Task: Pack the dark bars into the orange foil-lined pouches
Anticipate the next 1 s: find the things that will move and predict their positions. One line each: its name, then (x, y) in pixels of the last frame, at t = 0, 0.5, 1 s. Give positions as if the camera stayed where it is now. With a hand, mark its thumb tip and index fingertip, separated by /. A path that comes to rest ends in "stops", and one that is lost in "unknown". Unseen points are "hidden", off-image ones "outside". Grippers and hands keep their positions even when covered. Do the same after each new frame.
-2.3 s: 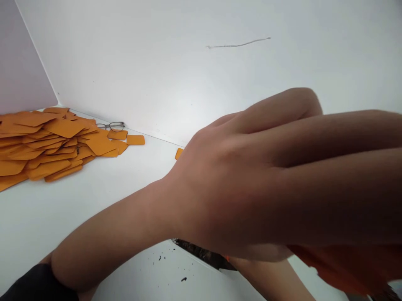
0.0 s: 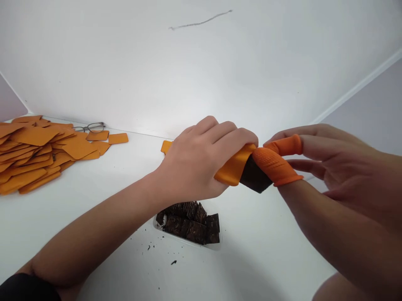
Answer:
orange foil-lined pouch: (235, 165) (228, 157) (225, 154)
dark bar: (255, 176) (255, 157) (242, 155)
left hand: (221, 160)/(250, 152) (228, 159)/(240, 145) (217, 154)/(233, 142)
right hand: (262, 155)/(261, 155) (247, 168)/(246, 164) (249, 159)/(242, 168)

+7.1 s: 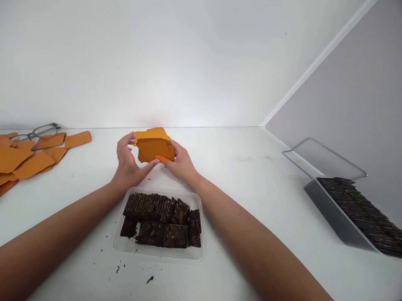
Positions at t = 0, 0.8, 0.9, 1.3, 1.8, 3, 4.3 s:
small stack of orange pouches: (155, 150) (159, 150) (158, 149) (159, 149) (155, 151) (143, 155) hidden
orange foil-lined pouch: hidden hidden hidden hidden (188, 124) (141, 138) (164, 113)
left hand: (160, 161)/(139, 133) (157, 157)/(154, 147) (157, 154)/(153, 144) (156, 156)/(152, 152) (151, 151)/(148, 146) (153, 140)/(143, 137) (154, 122)/(145, 101)
right hand: (156, 152)/(158, 143) (158, 153)/(160, 143) (159, 152)/(161, 142) (161, 150)/(164, 137) (184, 134)/(184, 135) (143, 146)/(153, 147) (180, 134)/(176, 137)

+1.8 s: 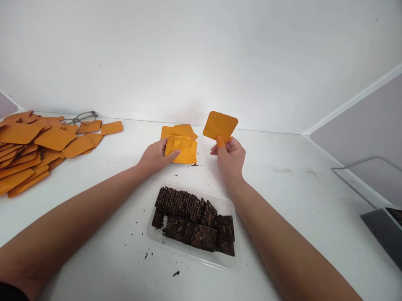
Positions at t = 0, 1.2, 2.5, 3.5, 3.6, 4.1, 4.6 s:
small stack of orange pouches: (182, 150) (148, 134) stops
orange foil-lined pouch: (220, 126) (180, 137) (247, 117) (232, 140) (228, 146) (210, 134) (214, 137)
left hand: (178, 150)/(174, 144) (192, 141)/(178, 136) (217, 124)/(223, 101) (228, 147)/(220, 135) (221, 152)/(226, 138) (228, 133)/(229, 131) (245, 137)/(234, 130)
right hand: (215, 136)/(213, 137) (186, 147)/(192, 148) (267, 144)/(276, 149) (303, 168)/(321, 186) (296, 178)/(271, 184) unknown

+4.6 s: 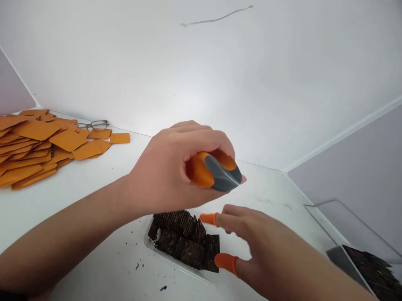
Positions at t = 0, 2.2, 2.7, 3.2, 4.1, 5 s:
orange foil-lined pouch: (214, 170) (232, 196) (236, 208) (239, 186) (175, 136) (17, 117)
left hand: (232, 173)/(226, 169) (217, 215)/(227, 201) (233, 228)/(238, 208) (230, 195)/(245, 172) (177, 136)/(186, 144) (89, 122)/(88, 124)

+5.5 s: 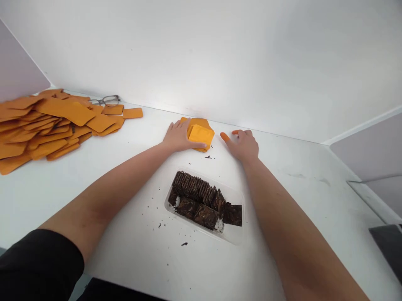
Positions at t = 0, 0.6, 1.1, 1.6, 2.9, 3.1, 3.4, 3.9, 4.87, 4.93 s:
small stack of orange pouches: (200, 135) (205, 130) (208, 131) (210, 131) (274, 127) (274, 127) (274, 127) (274, 127) hidden hidden
orange foil-lined pouch: hidden hidden hidden hidden (313, 59) hidden hidden (342, 96) hidden hidden
left hand: (210, 151)/(194, 125) (209, 145)/(199, 113) (211, 137)/(203, 121) (209, 142)/(204, 122) (316, 95)/(313, 20) unknown
right hand: (227, 140)/(235, 137) (203, 125)/(212, 116) (208, 127)/(209, 113) (208, 129)/(207, 121) (319, 71)/(332, 92) unknown

